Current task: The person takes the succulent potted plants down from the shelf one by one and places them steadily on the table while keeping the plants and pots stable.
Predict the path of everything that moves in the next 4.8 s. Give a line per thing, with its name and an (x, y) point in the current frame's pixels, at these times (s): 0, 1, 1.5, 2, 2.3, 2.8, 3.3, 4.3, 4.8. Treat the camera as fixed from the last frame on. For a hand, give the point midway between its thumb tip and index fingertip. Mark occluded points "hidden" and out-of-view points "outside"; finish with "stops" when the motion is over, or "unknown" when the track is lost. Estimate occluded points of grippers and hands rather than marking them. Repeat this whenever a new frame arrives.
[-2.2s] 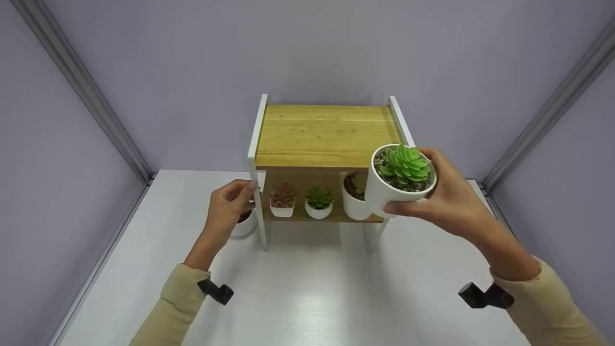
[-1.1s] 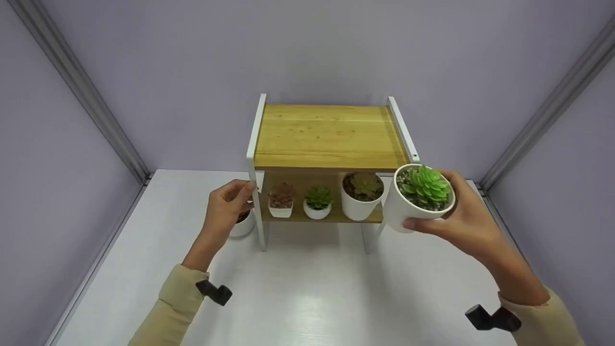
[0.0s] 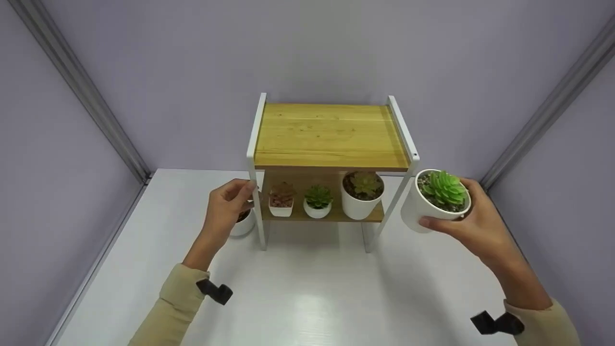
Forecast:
bright green succulent in tall white pot: (435, 200) (442, 197) (438, 198) (426, 201) (423, 202) (417, 206) (411, 211) (405, 217) (404, 218)
right hand: (432, 201) (440, 195) (436, 196) (426, 198) (423, 199) (418, 203) (410, 208) (404, 214) (403, 217)

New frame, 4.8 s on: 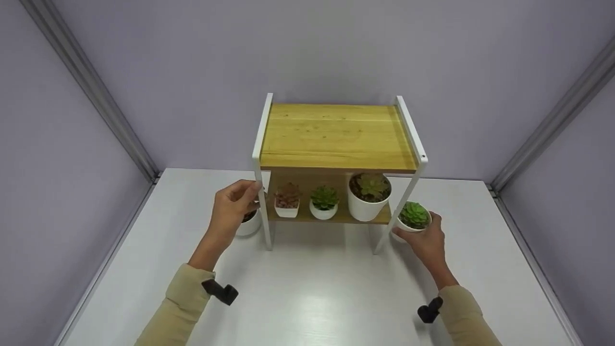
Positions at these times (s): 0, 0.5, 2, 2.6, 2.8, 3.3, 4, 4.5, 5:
right hand: (411, 218) (410, 220) (409, 222) (411, 220) (412, 221) (421, 217) (424, 215) (422, 213) (417, 212)

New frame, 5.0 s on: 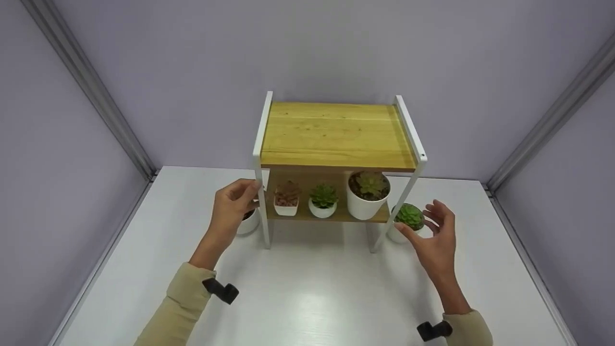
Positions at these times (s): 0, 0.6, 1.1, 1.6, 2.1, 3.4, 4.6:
right hand: (415, 211) (413, 213) (411, 217) (403, 218) (395, 218) (377, 214) (368, 208)

